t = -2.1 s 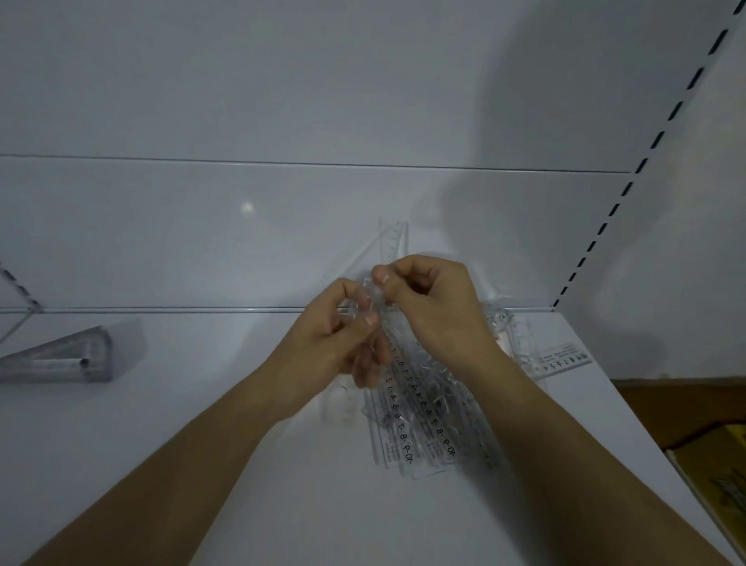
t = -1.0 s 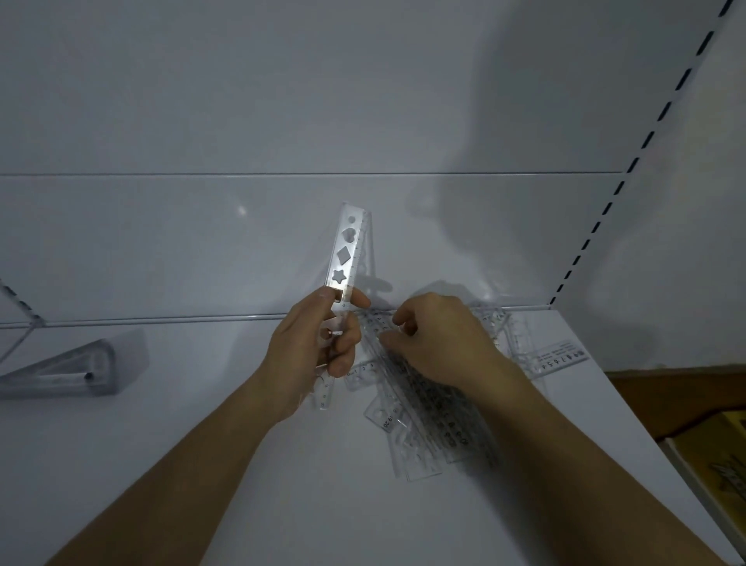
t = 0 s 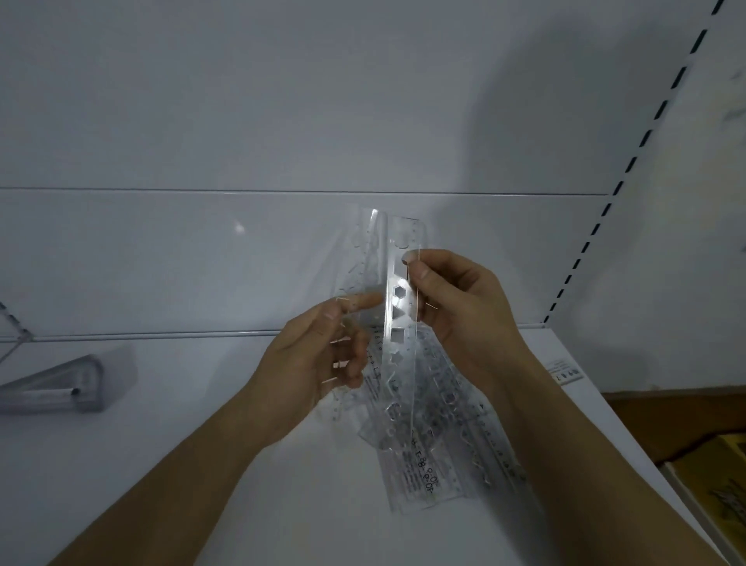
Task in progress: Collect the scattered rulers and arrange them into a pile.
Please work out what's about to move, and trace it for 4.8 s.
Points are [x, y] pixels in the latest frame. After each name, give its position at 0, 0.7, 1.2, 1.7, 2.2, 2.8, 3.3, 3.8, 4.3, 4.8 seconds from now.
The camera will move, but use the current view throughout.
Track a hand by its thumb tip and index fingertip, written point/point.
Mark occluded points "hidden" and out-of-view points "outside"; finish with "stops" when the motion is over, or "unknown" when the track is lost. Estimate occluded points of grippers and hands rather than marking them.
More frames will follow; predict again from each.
bundle of clear rulers: [352, 317] [355, 321] [313, 306] [323, 318] [307, 303] [322, 304] [330, 308] [326, 306] [351, 331] [333, 302]
clear stencil ruler: [400, 327] [366, 315] hidden hidden hidden hidden hidden hidden hidden hidden
clear numbered ruler: hidden [403, 425] [400, 403] [405, 343] hidden hidden hidden hidden hidden hidden
clear numbered ruler: hidden hidden hidden [418, 396] [418, 396] [415, 352] hidden hidden hidden hidden
clear stencil ruler: hidden hidden hidden hidden hidden hidden [423, 376] [432, 366] [369, 333] hidden
left hand: [344, 306]/[383, 305] [348, 307]/[388, 314] [309, 286]/[337, 318] [329, 304]/[354, 329] [294, 275]/[339, 317] [317, 296]/[347, 323] [319, 291]/[357, 320] [316, 294]/[350, 324] [343, 308]/[382, 343] [328, 299]/[347, 328]
right hand: [412, 267]/[401, 263] [436, 255]/[410, 272] [360, 366]/[379, 342] [400, 295]/[389, 294] [370, 346]/[383, 335] [402, 297]/[393, 298] [371, 322]/[382, 320] [392, 317]/[383, 316] [381, 298]/[391, 302] [377, 360]/[381, 341]

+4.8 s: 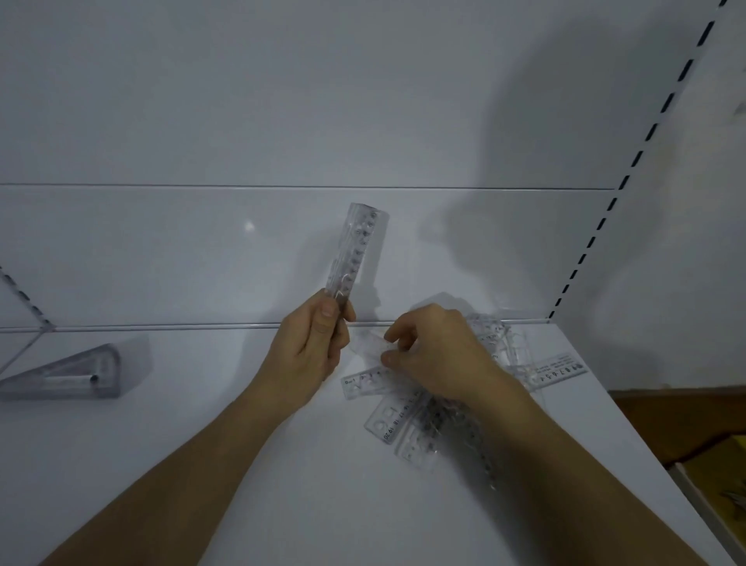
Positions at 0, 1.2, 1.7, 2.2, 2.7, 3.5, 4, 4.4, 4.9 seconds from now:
bundle of clear rulers: [339, 294] [357, 303] [361, 302] [364, 333] [334, 304] [346, 317] [331, 293] [340, 294] [344, 304]
clear stencil ruler: hidden [455, 411] [443, 417] [390, 351] hidden hidden hidden hidden hidden
clear stencil ruler: [375, 380] [375, 380] [375, 380] [384, 378] [391, 376] [394, 320] hidden hidden hidden
left hand: [334, 291]/[352, 320] [346, 298]/[374, 325] [350, 302]/[379, 326] [363, 312]/[389, 360] [321, 282]/[361, 322] [337, 295]/[383, 330] [326, 284]/[355, 313] [334, 294]/[363, 320] [336, 291]/[367, 324]
right hand: [382, 352]/[386, 334] [407, 347]/[433, 327] [405, 336]/[414, 325] [422, 275]/[419, 288] [396, 365]/[394, 352] [399, 287]/[405, 278] [396, 373]/[389, 360] [413, 333]/[405, 321] [428, 348]/[425, 327]

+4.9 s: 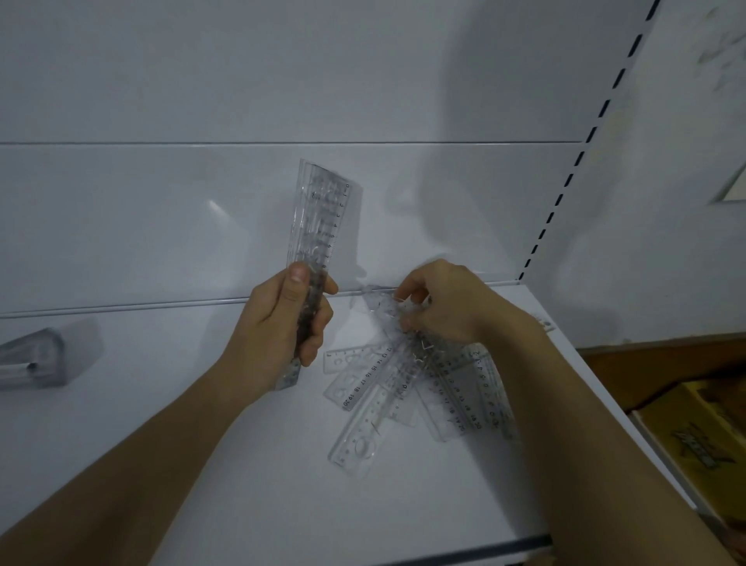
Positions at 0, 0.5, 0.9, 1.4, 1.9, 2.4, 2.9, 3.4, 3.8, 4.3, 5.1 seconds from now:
bundle of clear rulers: [308, 272] [318, 286] [289, 267] [271, 261] [305, 278] [311, 256] [306, 263] [309, 275] [332, 295] [329, 265] [327, 261]
clear stencil ruler: [422, 344] [362, 279] hidden hidden hidden hidden hidden hidden hidden hidden hidden
clear stencil ruler: [382, 403] [382, 403] [382, 403] [371, 330] [334, 266] hidden hidden hidden hidden hidden hidden
clear numbered ruler: hidden hidden hidden hidden hidden [433, 379] [434, 359] [418, 326] [340, 291] hidden hidden
clear numbered ruler: hidden hidden hidden hidden hidden hidden hidden hidden [430, 371] [424, 363] [412, 370]
left hand: [298, 257]/[334, 292] [310, 265]/[361, 297] [273, 241]/[328, 272] [261, 236]/[302, 274] [302, 262]/[347, 289] [331, 283]/[337, 281] [321, 276]/[335, 274] [306, 266]/[343, 294] [333, 280]/[365, 302] [336, 282]/[343, 306] [331, 284]/[346, 291]
right hand: [400, 315]/[396, 294] [372, 252]/[378, 246] [395, 377]/[372, 356] [384, 318]/[372, 314] [364, 269]/[371, 265] [390, 343]/[373, 322] [400, 318]/[409, 281] [398, 260]/[389, 253] [364, 257]/[393, 261] [398, 323]/[423, 289] [422, 325]/[387, 315]

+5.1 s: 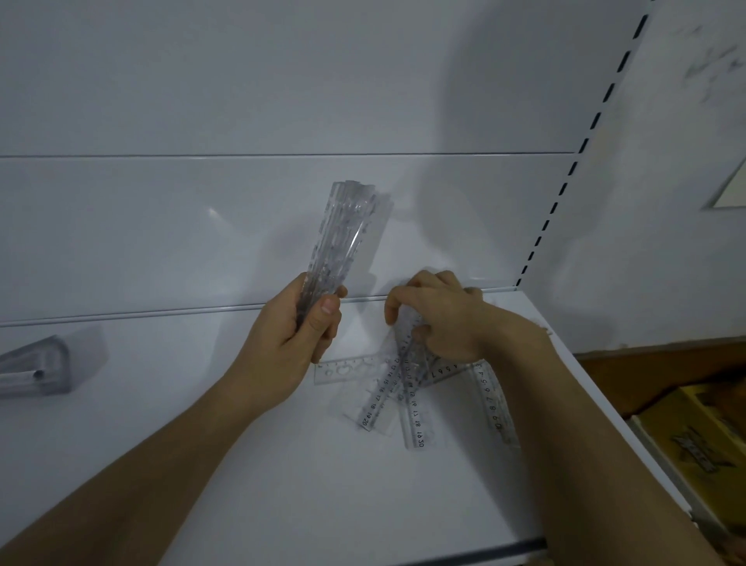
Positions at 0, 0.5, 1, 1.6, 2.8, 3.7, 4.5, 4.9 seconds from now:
bundle of clear rulers: [329, 268] [330, 295] [323, 276] [332, 271] [312, 287] [328, 297] [318, 270] [326, 277]
clear numbered ruler: [385, 383] [362, 348] hidden hidden hidden hidden hidden hidden
clear numbered ruler: [411, 376] [411, 376] [411, 376] [429, 361] hidden hidden hidden hidden
clear stencil ruler: [361, 368] [361, 368] [361, 368] [361, 368] [434, 348] [380, 278] hidden hidden
clear numbered ruler: hidden [401, 378] [401, 378] [401, 378] [401, 378] [401, 378] [401, 378] [388, 356]
left hand: [333, 291]/[347, 297] [337, 287]/[362, 311] [342, 285]/[351, 282] [344, 293]/[353, 284] [322, 270]/[344, 282] [331, 288]/[360, 297] [347, 296]/[347, 274] [349, 290]/[347, 282]
right hand: [421, 331]/[387, 320] [382, 291]/[372, 296] [404, 250]/[420, 240] [403, 312]/[420, 296] [379, 324]/[384, 304] [396, 250]/[384, 234] [401, 329]/[384, 317] [406, 367]/[389, 341]

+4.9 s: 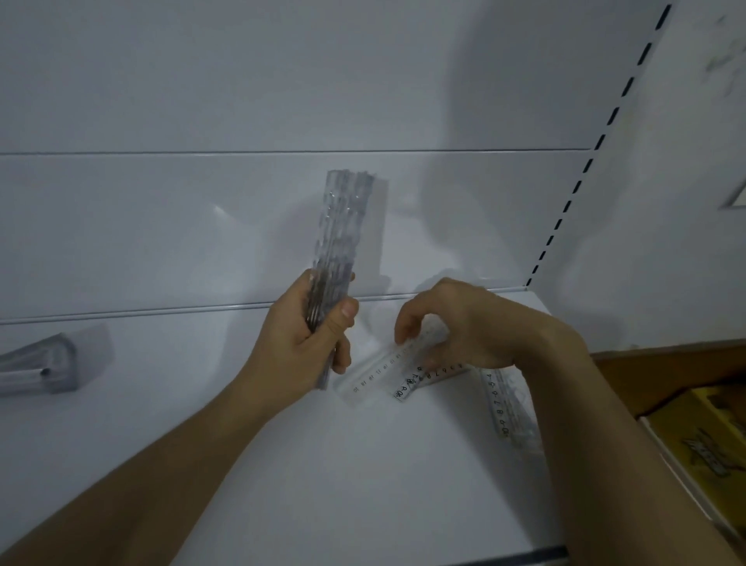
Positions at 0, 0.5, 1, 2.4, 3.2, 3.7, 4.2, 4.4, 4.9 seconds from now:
bundle of clear rulers: [332, 278] [318, 278] [333, 293] [349, 292] [342, 292] [326, 287] [330, 291] [331, 292] [340, 287]
clear numbered ruler: [396, 359] [377, 313] [360, 302] hidden hidden hidden hidden hidden hidden
clear numbered ruler: [499, 394] [499, 394] hidden [473, 344] hidden hidden hidden hidden hidden
clear plastic ruler: hidden hidden hidden hidden [442, 359] [447, 361] [435, 352] [430, 339] [351, 298]
left hand: [356, 291]/[354, 282] [312, 268]/[357, 289] [349, 297]/[376, 300] [373, 313]/[384, 310] [364, 313]/[385, 299] [349, 303]/[370, 291] [353, 309]/[375, 296] [354, 307]/[374, 296] [369, 306]/[373, 288]
right hand: [413, 370]/[396, 342] [394, 328]/[381, 294] [352, 297]/[387, 285] [463, 324]/[470, 306] [428, 316]/[451, 312] [423, 367]/[445, 343] [429, 354]/[445, 323] [440, 337]/[436, 325] [415, 305]/[390, 292]

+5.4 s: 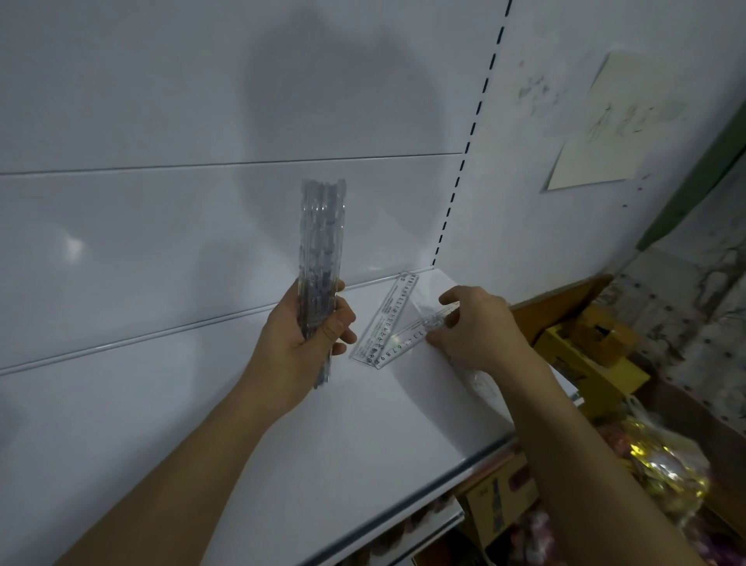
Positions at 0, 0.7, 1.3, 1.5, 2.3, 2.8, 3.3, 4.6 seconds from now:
bundle of clear rulers: [318, 282] [318, 289] [317, 292] [314, 299] [307, 295] [327, 318] [319, 290] [326, 314]
clear plastic ruler: [472, 368] [451, 338] [340, 305] hidden hidden hidden hidden hidden
clear ruler with black numbers: [420, 334] [420, 334] [420, 334] [420, 334] [464, 309] [368, 318] hidden hidden
clear ruler with black numbers: [387, 317] [387, 317] [387, 317] [387, 317] [387, 317] [387, 317] [387, 317] [387, 290]
left hand: [346, 311]/[344, 291] [348, 314]/[347, 295] [351, 317]/[341, 292] [348, 321]/[337, 283] [358, 316]/[334, 287] [346, 310]/[369, 307] [354, 318]/[351, 285] [348, 321]/[356, 304]
right hand: [426, 332]/[442, 298] [434, 319]/[429, 307] [356, 301]/[340, 296] [368, 299]/[340, 289] [475, 269]/[491, 242] [363, 267]/[383, 218] [409, 313]/[448, 268] [394, 302]/[390, 297]

